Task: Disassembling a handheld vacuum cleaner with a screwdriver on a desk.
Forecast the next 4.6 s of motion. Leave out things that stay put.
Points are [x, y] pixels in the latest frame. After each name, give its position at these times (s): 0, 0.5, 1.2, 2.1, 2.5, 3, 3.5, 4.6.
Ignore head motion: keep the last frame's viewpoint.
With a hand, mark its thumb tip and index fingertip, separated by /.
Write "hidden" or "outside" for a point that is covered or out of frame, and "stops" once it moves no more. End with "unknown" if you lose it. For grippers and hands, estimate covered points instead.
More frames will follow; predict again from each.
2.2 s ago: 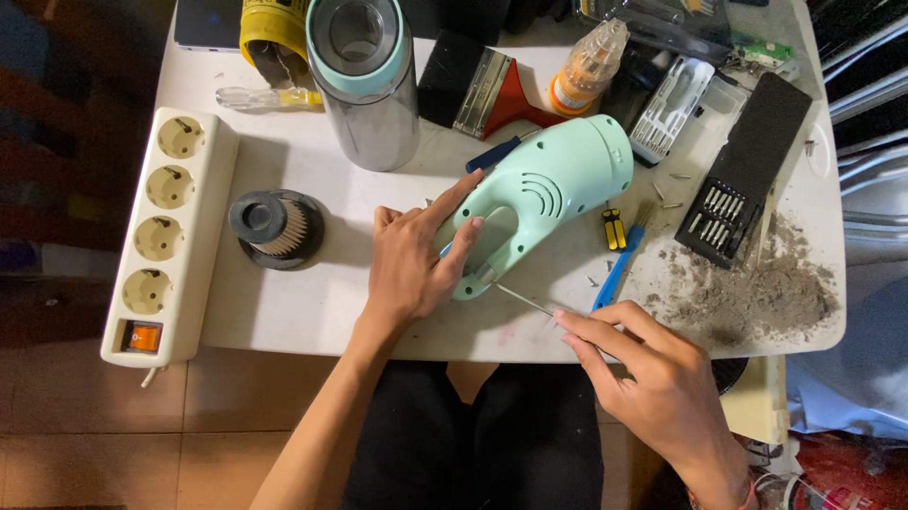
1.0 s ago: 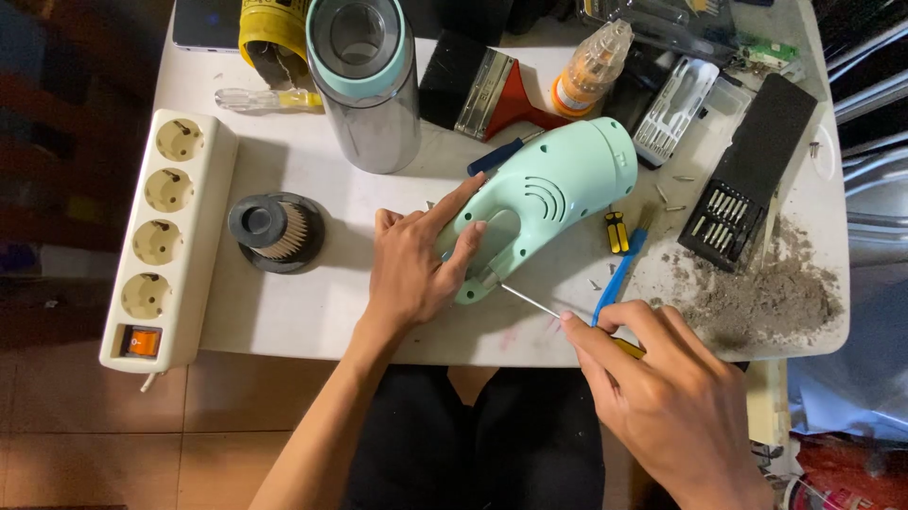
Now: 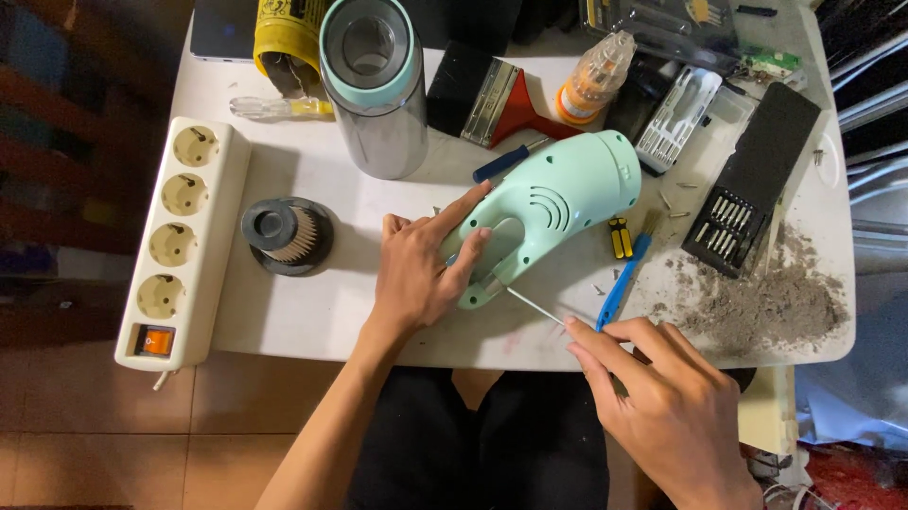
mint green handheld vacuum body: [549, 208] [551, 207] [550, 211] [547, 210] [551, 208] [547, 210] [557, 225] [571, 243]
long yellow and black screwdriver: [579, 333] [580, 341] [571, 331] [570, 349] [551, 355] [543, 363] [579, 335] [561, 334]
left hand: [486, 234]/[488, 182] [488, 234]/[488, 182] [487, 236]/[488, 183] [486, 234]/[487, 182] [486, 235]/[489, 183] [484, 238]/[485, 182] [481, 249]/[474, 186] [470, 250]/[481, 224]
right hand: [578, 352]/[570, 321] [579, 364]/[564, 324] [574, 347]/[566, 330] [565, 363]/[557, 335] [552, 392]/[550, 352] [542, 392]/[539, 349] [571, 348]/[574, 311] [556, 344]/[552, 317]

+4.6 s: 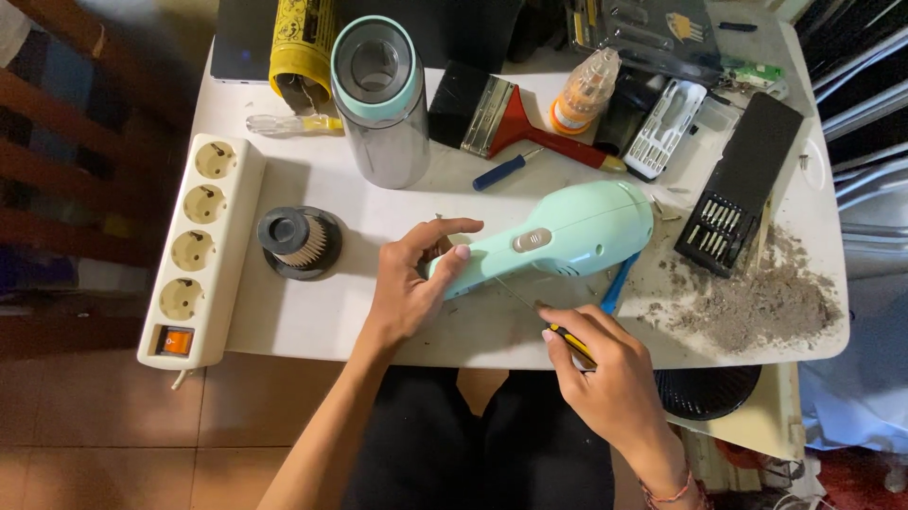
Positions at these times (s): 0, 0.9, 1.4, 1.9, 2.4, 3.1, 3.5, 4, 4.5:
mint green handheld vacuum body: [559, 241] [556, 231] [553, 229] [554, 231] [553, 230] [548, 216] [550, 221] [537, 213] [497, 198]
long yellow and black screwdriver: [553, 327] [533, 377] [514, 335] [513, 337] [510, 339] [544, 318] [550, 311] [571, 289] [591, 271]
left hand: [466, 250]/[476, 226] [456, 236]/[472, 231] [459, 246]/[470, 240] [461, 248]/[469, 242] [461, 251]/[471, 244] [478, 252]/[468, 212] [495, 260]/[467, 230] [511, 240]/[486, 244] [489, 236]/[494, 234]
right hand: [549, 336]/[545, 311] [505, 347]/[532, 357] [505, 324]/[516, 288] [487, 311]/[510, 293] [495, 318]/[507, 301] [510, 313]/[528, 276] [516, 308]/[535, 273] [552, 302]/[567, 274] [592, 282]/[593, 266]

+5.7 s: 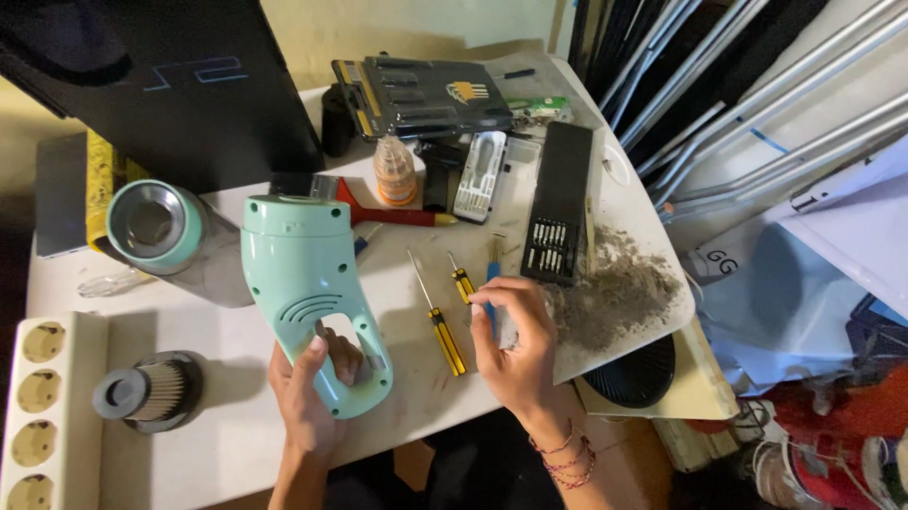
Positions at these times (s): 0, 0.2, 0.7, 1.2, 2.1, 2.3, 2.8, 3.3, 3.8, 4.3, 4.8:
mint green handheld vacuum body: [309, 300] [306, 299] [312, 302] [315, 303] [321, 300] [324, 300] [326, 298] [329, 298] stops
dark blue handled screwdriver: [362, 244] [362, 244] [390, 259] [420, 276] [520, 283] [518, 272] [560, 278] [565, 267] [511, 278] [514, 253] [509, 251]
left hand: [319, 340]/[327, 333] [320, 343]/[329, 331] [315, 342]/[324, 332] [318, 343]/[327, 326] [326, 341]/[333, 334] [328, 341]/[334, 331] [331, 340]/[335, 331] [332, 341]/[337, 330] [336, 343]/[339, 329] [338, 345]/[341, 323] [339, 344]/[341, 317]
right hand: [479, 305]/[478, 298] [455, 303]/[455, 287] [354, 286]/[358, 243] [385, 255]/[399, 239] [491, 264]/[488, 262] [483, 251]/[489, 230] [532, 255]/[536, 238] [537, 252]/[534, 241] [489, 267]/[487, 248] [499, 249]/[498, 231] [495, 243]/[497, 243]

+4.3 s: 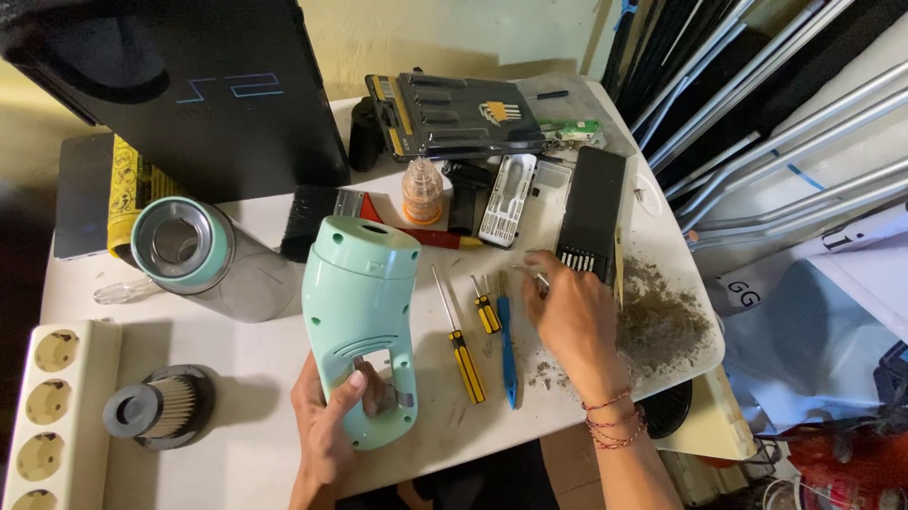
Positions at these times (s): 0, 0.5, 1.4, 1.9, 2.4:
dark blue handled screwdriver: [542, 282] [538, 280] [567, 284] [562, 287] [551, 277]
right hand: [529, 279]/[528, 260] [525, 274]/[527, 273] [536, 270]/[535, 268] stops

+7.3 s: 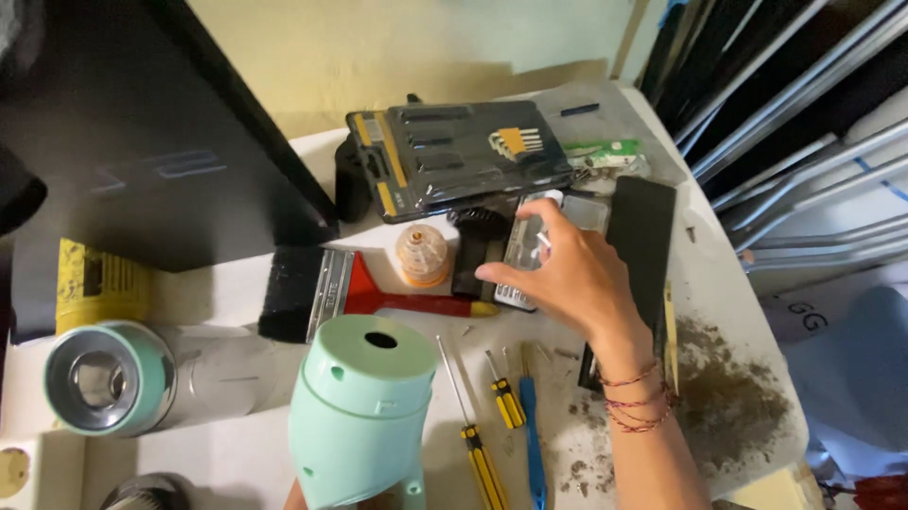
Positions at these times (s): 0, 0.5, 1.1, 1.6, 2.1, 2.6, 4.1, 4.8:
mint green handheld vacuum body: hidden hidden [360, 416] [342, 380] [366, 396] [366, 407] stops
dark blue handled screwdriver: [543, 244] [542, 244] [541, 253] [440, 422] [436, 490] [434, 473] [441, 493] [434, 492]
small silver screw: hidden hidden hidden hidden hidden hidden [375, 495] [372, 476]
right hand: [483, 276]/[525, 221] [491, 262]/[522, 229] [498, 242]/[508, 238] [380, 431]/[396, 414] [376, 494]/[382, 473] [383, 476]/[380, 461] [395, 502]/[395, 471] outside/[400, 465]

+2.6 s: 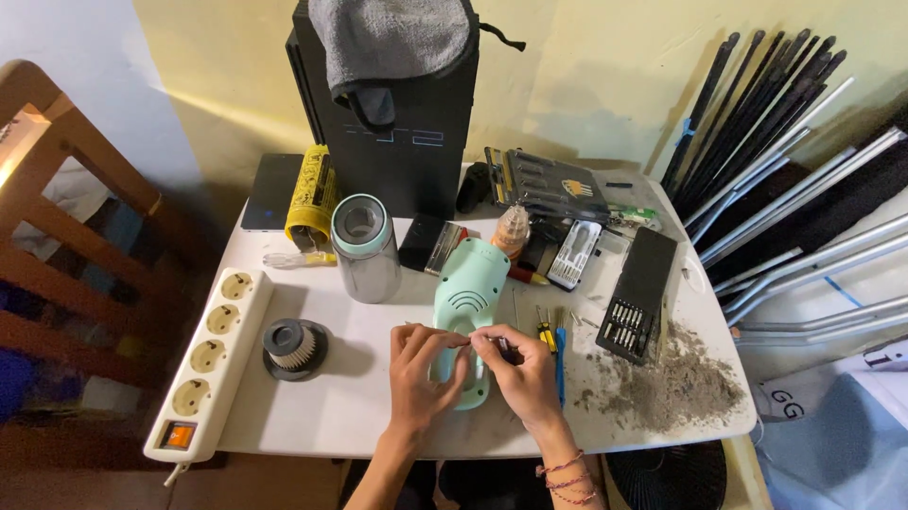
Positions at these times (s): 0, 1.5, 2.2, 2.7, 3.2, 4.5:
dark blue handled screwdriver: [506, 350] [508, 365] [505, 360] [505, 362] [518, 354] [528, 385]
small silver screw: hidden [469, 352] [466, 347] [471, 351] [485, 330] [494, 370]
left hand: [464, 350]/[461, 339] [462, 359]/[477, 340] [458, 354]/[457, 342] [463, 359]/[464, 345] [445, 342]/[425, 308] [458, 345]/[433, 301]
right hand: [477, 341]/[471, 340] [480, 361]/[479, 350] [480, 362]/[484, 344] [476, 366]/[479, 351] [493, 345]/[489, 333] [504, 380]/[506, 367]

